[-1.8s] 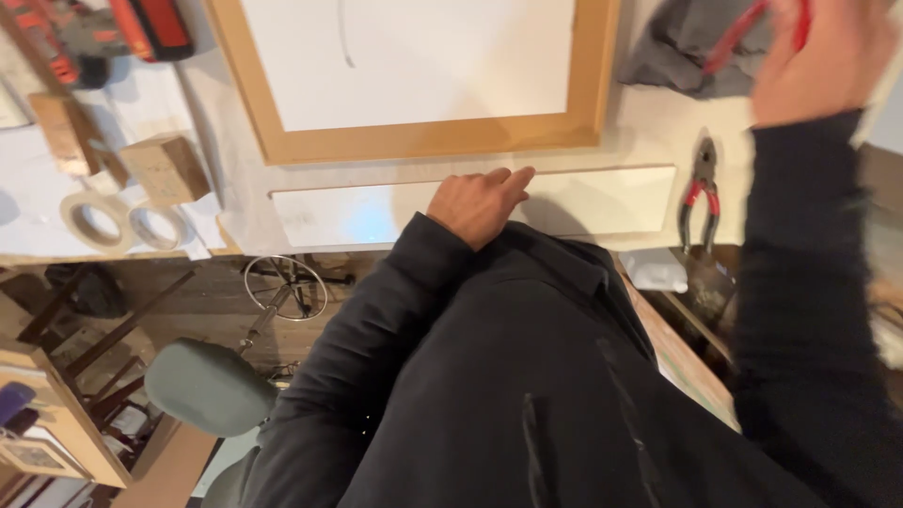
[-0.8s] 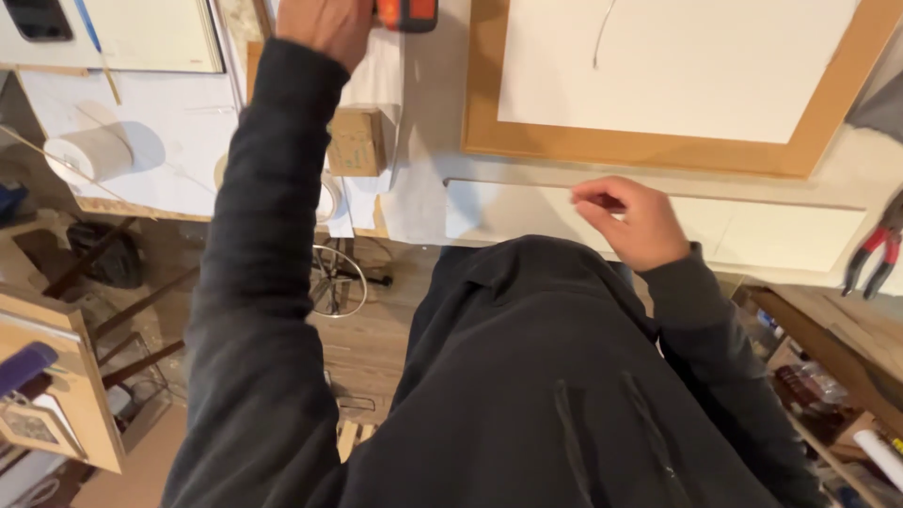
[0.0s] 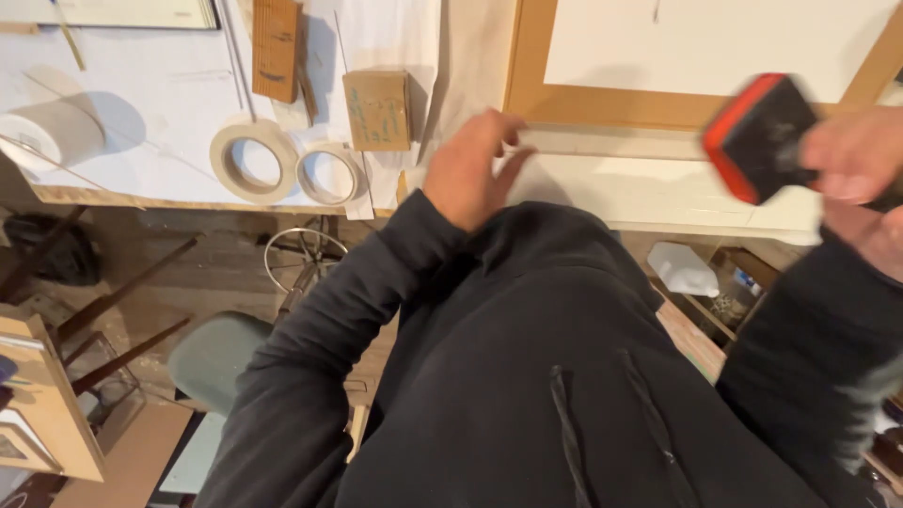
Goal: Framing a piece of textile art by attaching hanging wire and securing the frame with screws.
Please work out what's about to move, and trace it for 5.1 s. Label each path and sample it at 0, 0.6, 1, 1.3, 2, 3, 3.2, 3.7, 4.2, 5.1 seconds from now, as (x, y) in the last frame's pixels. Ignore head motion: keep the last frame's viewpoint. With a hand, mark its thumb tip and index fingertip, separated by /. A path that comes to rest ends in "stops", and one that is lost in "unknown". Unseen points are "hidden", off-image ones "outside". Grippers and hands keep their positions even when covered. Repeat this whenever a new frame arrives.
orange and black cordless drill: (797, 144) (562, 151) (552, 140) (546, 135) (542, 126) (540, 130) (540, 134) (581, 169) (602, 198) outside
left hand: (536, 161)/(529, 133) (530, 88)/(504, 90) (528, 91)/(506, 92) (525, 94)/(509, 92) (527, 87)/(515, 83) (531, 78)/(511, 86) (532, 81)/(512, 87) (533, 84)/(512, 86) (530, 111)/(513, 96) outside
right hand: (713, 206)/(720, 141) (563, 175)/(573, 139) (560, 169)/(566, 130) (553, 169)/(565, 133) (549, 170)/(562, 134) (544, 167)/(560, 142) (546, 172)/(564, 150) (588, 219)/(592, 161) (607, 237)/(610, 181) outside

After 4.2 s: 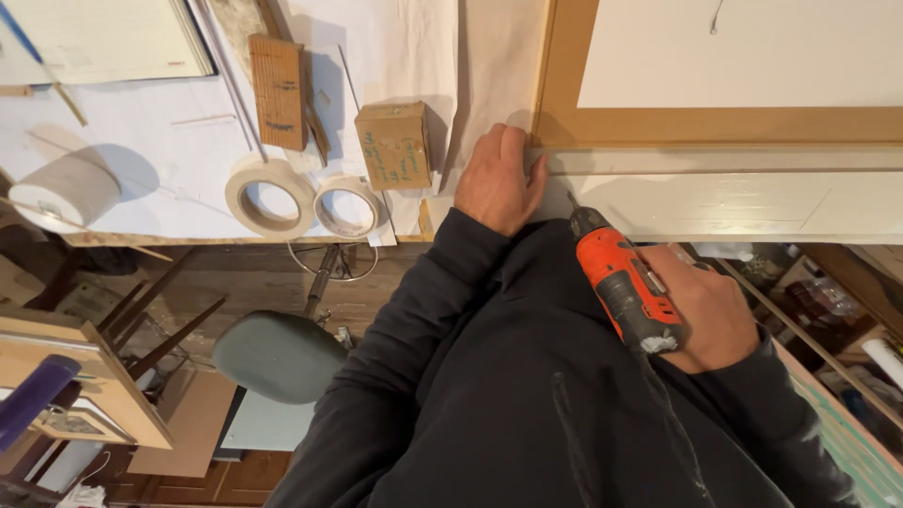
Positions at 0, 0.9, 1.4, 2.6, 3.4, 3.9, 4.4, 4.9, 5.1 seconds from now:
orange and black cordless drill: (625, 282) outside outside outside outside outside outside hidden hidden
left hand: (541, 162)/(521, 148) outside outside outside outside outside (762, 46)/(737, 60) (658, 111)/(645, 113) (450, 153)/(393, 149)
right hand: (632, 311)/(634, 250) outside outside outside outside outside outside (877, 200)/(891, 178) (784, 232)/(792, 209)

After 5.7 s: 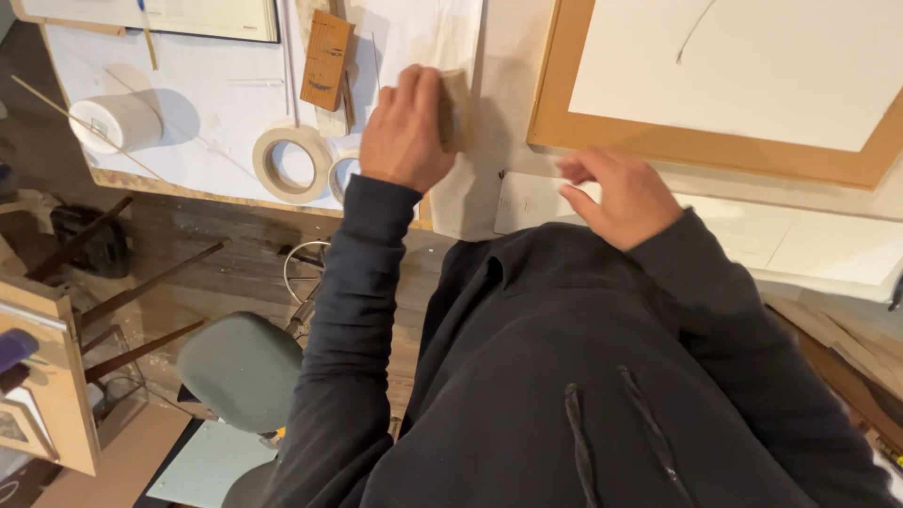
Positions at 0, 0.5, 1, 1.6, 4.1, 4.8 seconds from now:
small cardboard box: (449, 110) (486, 123) (485, 124) (471, 86) hidden hidden
left hand: (438, 141)/(429, 71) (469, 152)/(472, 76) (459, 140)/(466, 74) (429, 123)/(408, 38) outside (562, 9)/(557, 8)
right hand: (564, 190)/(567, 167) (507, 144)/(504, 112) (499, 143)/(502, 116) (508, 104)/(521, 59) (581, 199)/(582, 190) (619, 204)/(620, 196)

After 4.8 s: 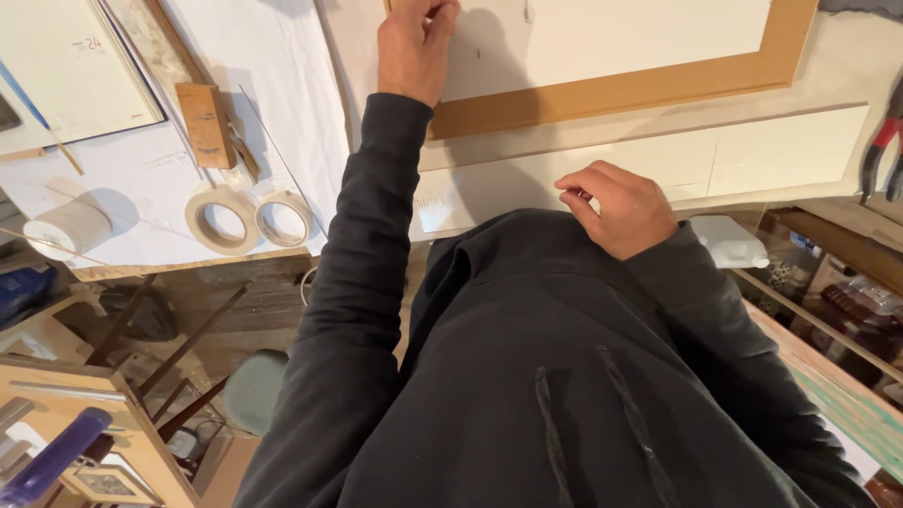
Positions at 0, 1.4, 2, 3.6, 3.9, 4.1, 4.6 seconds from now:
orange and black cordless drill: hidden hidden outside hidden hidden (815, 171) (701, 186)
thin metal hanging wire: (526, 10) (723, 57) (779, 82) (766, 156) (753, 124) (695, 132) (653, 92)
small metal screw: hidden (489, 123) (744, 81) (689, 144) (641, 140) (617, 140) (554, 149)
left hand: (451, 7)/(447, 7) (482, 125)/(483, 122) (718, 78)/(739, 75) (660, 153)/(697, 140) (625, 140)/(658, 81) (605, 141)/(631, 76) (541, 148)/(559, 93)
right hand: (563, 195)/(563, 186) (636, 4)/outside (814, 63)/(842, 89) unknown

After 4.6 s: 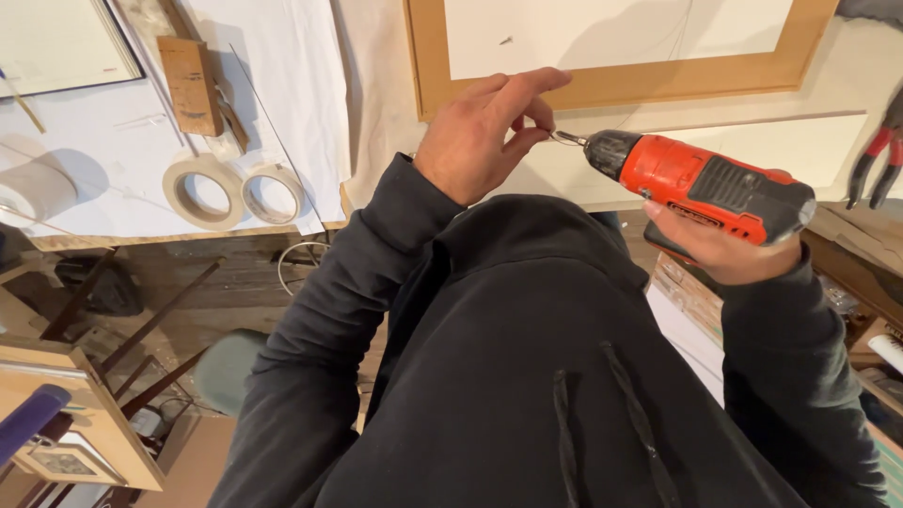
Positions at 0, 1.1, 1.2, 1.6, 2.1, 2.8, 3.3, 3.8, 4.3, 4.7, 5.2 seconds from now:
orange and black cordless drill: (698, 183) (470, 154) (462, 151) (453, 149) (443, 141) (448, 131) (455, 134) stops
thin metal hanging wire: (660, 82) (558, 40) (558, 32) (564, 32) (551, 28) (555, 7) outside outside outside outside outside
small metal screw: (553, 135) (436, 97) (435, 93) (435, 96) (434, 93) hidden hidden hidden hidden hidden hidden
left hand: (540, 134)/(563, 77) (430, 99)/(408, 37) (429, 98)/(400, 31) (430, 100)/(402, 33) (429, 95)/(417, 26) (436, 92)/(437, 73) (435, 88)/(437, 74) (438, 86)/(443, 70) stops
right hand: (651, 217)/(665, 191) (488, 188)/(488, 136) (485, 178)/(487, 134) (483, 171)/(484, 132) (473, 169)/(477, 129) (469, 161)/(482, 127) (471, 170)/(488, 130) (476, 166)/(491, 137) (476, 163)/(493, 131) stops

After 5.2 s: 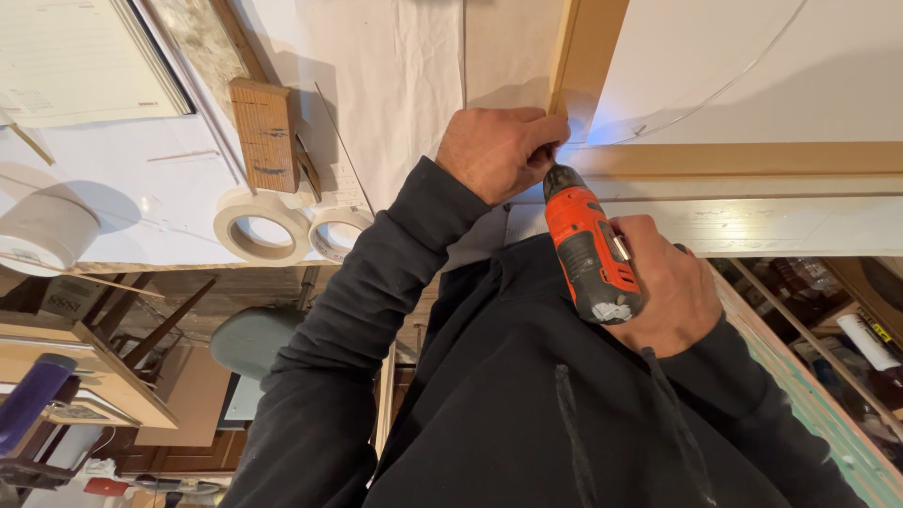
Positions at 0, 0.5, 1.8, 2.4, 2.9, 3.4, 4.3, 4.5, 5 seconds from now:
orange and black cordless drill: (590, 247) (589, 247) (584, 243) (584, 241) (581, 241) (656, 325) (710, 358) (777, 367) outside
thin metal hanging wire: (736, 78) (743, 80) (775, 88) (785, 91) (793, 106) (762, 141) (762, 141) (762, 141) hidden
left hand: (543, 149)/(551, 139) (543, 148)/(551, 138) (539, 153)/(558, 139) (536, 152)/(552, 139) (536, 152)/(552, 139) (549, 155)/(563, 132) (558, 142)/(534, 149) (566, 139)/(538, 142) (607, 124)/(585, 129)
right hand: (587, 266)/(614, 229) (587, 267)/(615, 231) (585, 265)/(609, 227) (582, 266)/(610, 223) (582, 265)/(608, 223) (663, 327)/(674, 276) (706, 364)/(731, 337) (742, 370)/(786, 347) outside

